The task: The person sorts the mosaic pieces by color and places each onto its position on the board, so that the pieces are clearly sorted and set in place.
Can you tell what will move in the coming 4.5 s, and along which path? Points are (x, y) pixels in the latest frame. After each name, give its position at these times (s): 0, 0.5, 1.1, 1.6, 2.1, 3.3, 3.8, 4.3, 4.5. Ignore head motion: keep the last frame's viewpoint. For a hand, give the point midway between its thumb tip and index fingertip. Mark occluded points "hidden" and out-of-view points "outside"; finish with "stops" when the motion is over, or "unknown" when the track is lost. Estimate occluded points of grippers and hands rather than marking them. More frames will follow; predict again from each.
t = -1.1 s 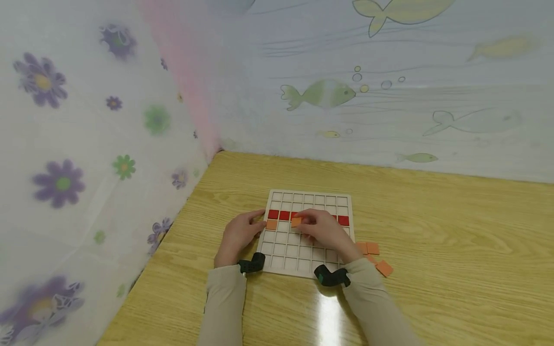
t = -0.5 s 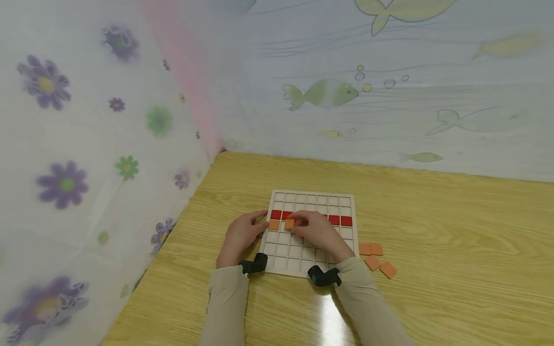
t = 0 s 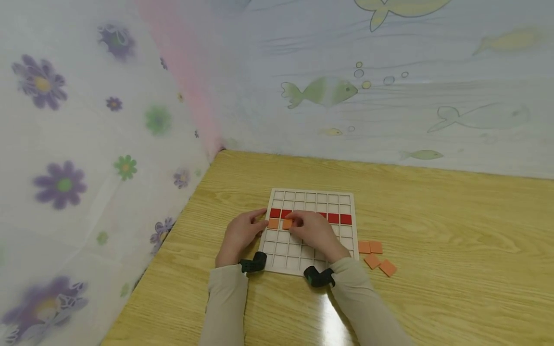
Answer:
right hand: (285, 224) (284, 226) (283, 226) (283, 226) (287, 225) (305, 239) (324, 249) (349, 252) (358, 251)

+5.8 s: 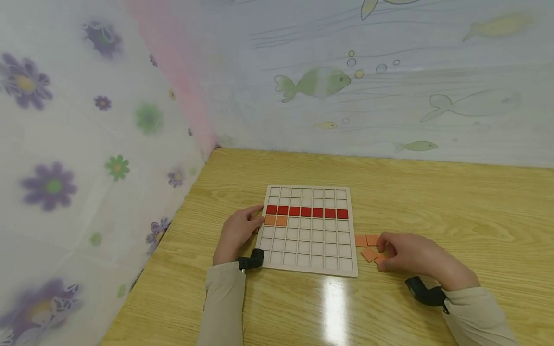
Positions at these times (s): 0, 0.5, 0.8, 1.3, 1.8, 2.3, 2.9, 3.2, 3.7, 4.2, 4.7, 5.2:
orange square mosaic tile: (381, 259) (381, 258) (384, 254) (389, 245) (375, 235) (358, 233) (341, 232) (330, 230) (315, 227) (306, 228) (302, 225) (299, 223)
right hand: (375, 260) (376, 262) (380, 257) (381, 245) (367, 234) (351, 233) (335, 232) (325, 230) (310, 228) (300, 228) (297, 224) (294, 222)

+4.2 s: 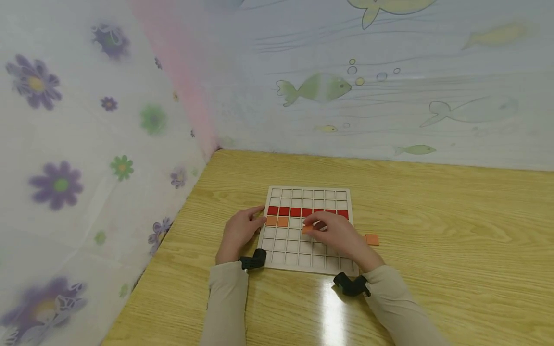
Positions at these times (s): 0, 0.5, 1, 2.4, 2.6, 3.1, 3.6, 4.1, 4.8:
orange square mosaic tile: (307, 229) (303, 226) (301, 224) (299, 221) (299, 221) (296, 221) stops
right hand: (302, 229) (298, 225) (295, 223) (297, 223) (297, 223) (294, 223) (294, 223) (293, 223) (296, 219)

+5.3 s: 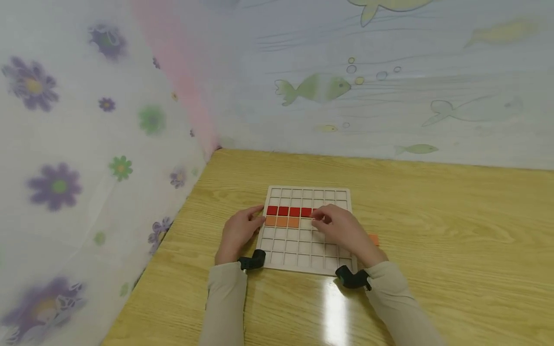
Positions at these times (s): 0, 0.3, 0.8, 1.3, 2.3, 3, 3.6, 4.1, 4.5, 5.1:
orange square mosaic tile: (375, 239) hidden hidden hidden (372, 240) (371, 238) (372, 236) (371, 233) (371, 228) (363, 220)
right hand: (308, 220) (317, 225) (334, 231) (351, 227) (368, 240) (367, 239) (367, 236) (364, 232) (364, 227) (357, 219)

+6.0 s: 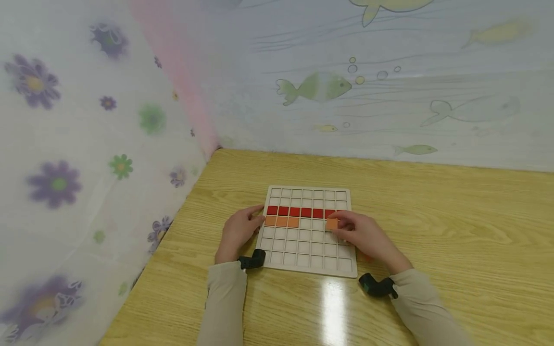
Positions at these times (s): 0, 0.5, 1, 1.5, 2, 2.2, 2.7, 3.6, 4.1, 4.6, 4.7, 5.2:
orange square mosaic tile: (332, 225) (324, 224) (320, 219) (309, 220) (307, 220) stops
right hand: (328, 225) (321, 225) (317, 218) (306, 219) (304, 220) (303, 221) (303, 223) (305, 219) (311, 218) (321, 220) (324, 220) (340, 228)

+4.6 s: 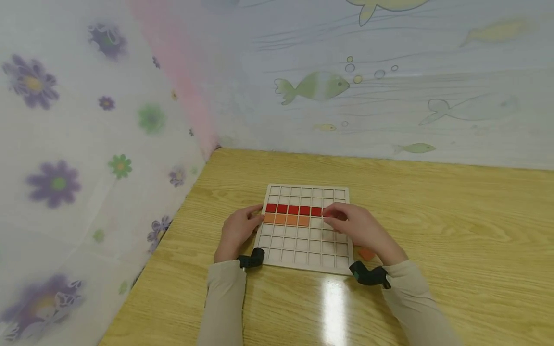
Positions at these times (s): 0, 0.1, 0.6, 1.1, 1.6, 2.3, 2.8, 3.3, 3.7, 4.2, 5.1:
orange square mosaic tile: (367, 254) (367, 254) (367, 254) (367, 254) (367, 254) (367, 253) (367, 253) (367, 252) (366, 253) (366, 249) (364, 235)
right hand: (320, 218) (322, 219) (338, 226) (350, 235) (358, 243) (362, 250) (362, 253) (363, 251) (362, 251) (363, 247) (360, 236)

